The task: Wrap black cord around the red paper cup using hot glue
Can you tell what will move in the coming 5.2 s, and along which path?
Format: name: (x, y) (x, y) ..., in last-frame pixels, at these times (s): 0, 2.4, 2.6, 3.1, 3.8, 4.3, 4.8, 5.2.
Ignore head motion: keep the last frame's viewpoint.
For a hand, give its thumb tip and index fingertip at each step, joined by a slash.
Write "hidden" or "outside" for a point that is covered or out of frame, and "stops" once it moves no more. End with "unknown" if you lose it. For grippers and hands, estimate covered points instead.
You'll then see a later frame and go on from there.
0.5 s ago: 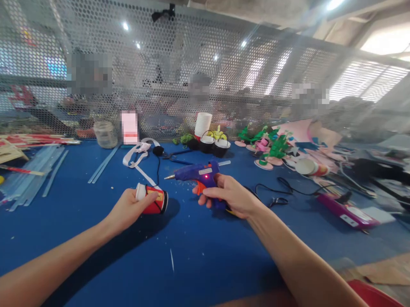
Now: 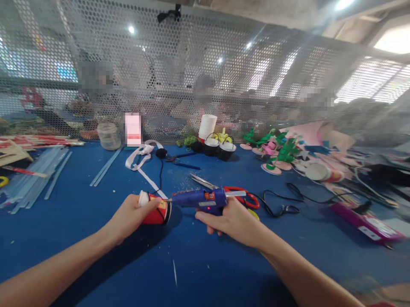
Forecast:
blue hot glue gun: (205, 200) (200, 222) (201, 220) (202, 214) (200, 210) stops
right hand: (197, 214)/(200, 218) (203, 226)/(211, 236) (204, 224)/(210, 234) (205, 220)/(210, 227) (204, 218)/(210, 224) (204, 215)/(207, 222) (203, 215)/(210, 223) (204, 217)/(209, 224)

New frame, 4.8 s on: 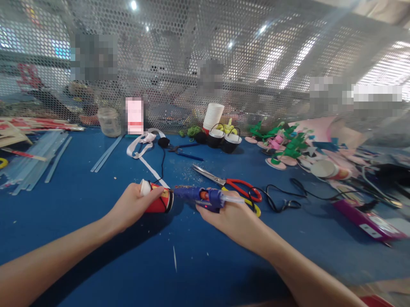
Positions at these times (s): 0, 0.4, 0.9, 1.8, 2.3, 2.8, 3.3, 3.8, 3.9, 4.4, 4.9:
red paper cup: (158, 199) (157, 199) (159, 199) (157, 199) (158, 199) (158, 199) (158, 199) (155, 199) (154, 197) (148, 192) (151, 193)
blue hot glue gun: (203, 197) (204, 199) (208, 202) (206, 203) (202, 212) (206, 199) (205, 198) (204, 201) (207, 193) (215, 156) (212, 166)
black cord: (162, 168) (162, 168) (163, 169) (162, 168) (162, 168) (162, 168) (163, 168) (161, 168) (161, 166) (158, 161) (158, 162)
right hand: (205, 205)/(212, 213) (205, 207)/(211, 214) (207, 208)/(214, 215) (208, 211)/(213, 218) (208, 220)/(213, 229) (209, 209)/(215, 215) (207, 208)/(215, 216) (203, 213)/(209, 219) (202, 210)/(206, 212) (212, 160)/(216, 169) (217, 160)/(219, 159)

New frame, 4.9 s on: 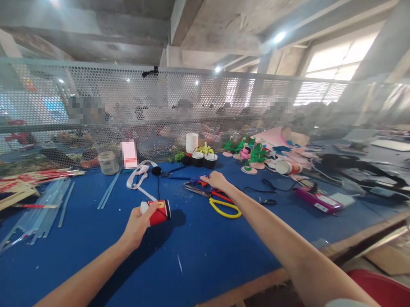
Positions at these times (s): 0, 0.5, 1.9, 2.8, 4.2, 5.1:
red paper cup: (156, 211) (157, 213) (164, 217) (164, 219) (167, 220) (160, 215)
blue hot glue gun: (201, 183) (206, 154) (208, 179) stops
black cord: (158, 188) (160, 188) (158, 193) (171, 192) (167, 196) (164, 193)
left hand: (160, 201)/(161, 212) (162, 203)/(163, 212) (169, 214)/(168, 226) (169, 211)/(171, 216) (172, 217)/(173, 222) (161, 207)/(162, 207)
right hand: (203, 178)/(205, 177) (209, 159)/(211, 157) (178, 195)/(181, 199) (173, 192)/(169, 190) (173, 199)/(168, 200) (166, 206)/(165, 208)

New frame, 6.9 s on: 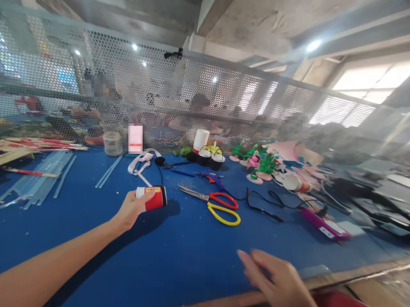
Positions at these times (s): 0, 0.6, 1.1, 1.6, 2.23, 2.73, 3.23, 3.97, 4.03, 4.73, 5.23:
red paper cup: (152, 198) (150, 193) (150, 192) (159, 201) (159, 203) (157, 205) stops
blue hot glue gun: (213, 178) (213, 178) (213, 178) (213, 178) (213, 178) (212, 172) (211, 167) (191, 200) (190, 200) (189, 202) (190, 198)
left hand: (158, 193)/(157, 197) (159, 195)/(158, 197) (156, 189)/(155, 193) (166, 207)/(167, 210) (165, 199)/(165, 201) (164, 195)/(163, 203) (163, 195)/(164, 202) (161, 194)/(157, 203) (161, 194)/(157, 203) (160, 193)/(156, 204) (161, 196)/(157, 207)

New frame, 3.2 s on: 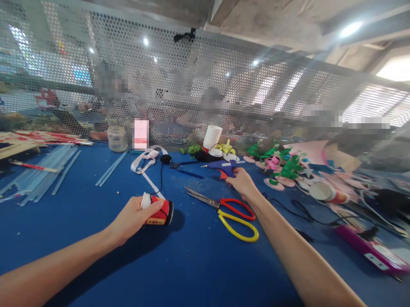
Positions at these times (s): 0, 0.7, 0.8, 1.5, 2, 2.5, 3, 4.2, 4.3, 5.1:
blue hot glue gun: (222, 168) (197, 207) (196, 208) (195, 210) (196, 205) (197, 208) (195, 211) (198, 206) stops
left hand: (165, 201)/(166, 208) (163, 200)/(158, 210) (163, 199)/(158, 209) (162, 198)/(157, 210) (163, 201)/(159, 213) (164, 201)/(158, 214) (162, 200)/(158, 212) (166, 203)/(165, 214) stops
right hand: (223, 177)/(224, 174) (194, 219)/(197, 225) (194, 219)/(195, 224) (197, 220)/(199, 226) (197, 216)/(203, 223) (199, 217)/(196, 224) (200, 221)/(199, 228) (199, 217)/(205, 224) stops

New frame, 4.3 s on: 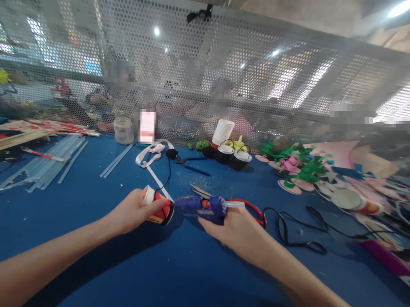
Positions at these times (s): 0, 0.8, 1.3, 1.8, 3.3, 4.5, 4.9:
red paper cup: (159, 206) (159, 206) (158, 205) (156, 195) (166, 215) stops
blue hot glue gun: (204, 206) (205, 206) (214, 200) (235, 167) (240, 180) stops
black cord: (169, 177) (169, 177) (169, 178) (161, 171) (178, 186) stops
left hand: (169, 201)/(166, 212) (169, 200)/(165, 213) (167, 197)/(165, 207) (163, 192)/(164, 198) (169, 195)/(175, 209) (173, 210)/(171, 220) (172, 210)/(171, 221)
right hand: (204, 217)/(210, 226) (203, 217)/(208, 227) (207, 215)/(214, 218) (232, 168)/(233, 177) (180, 196)/(176, 192) (180, 197)/(175, 196) (180, 197)/(175, 197)

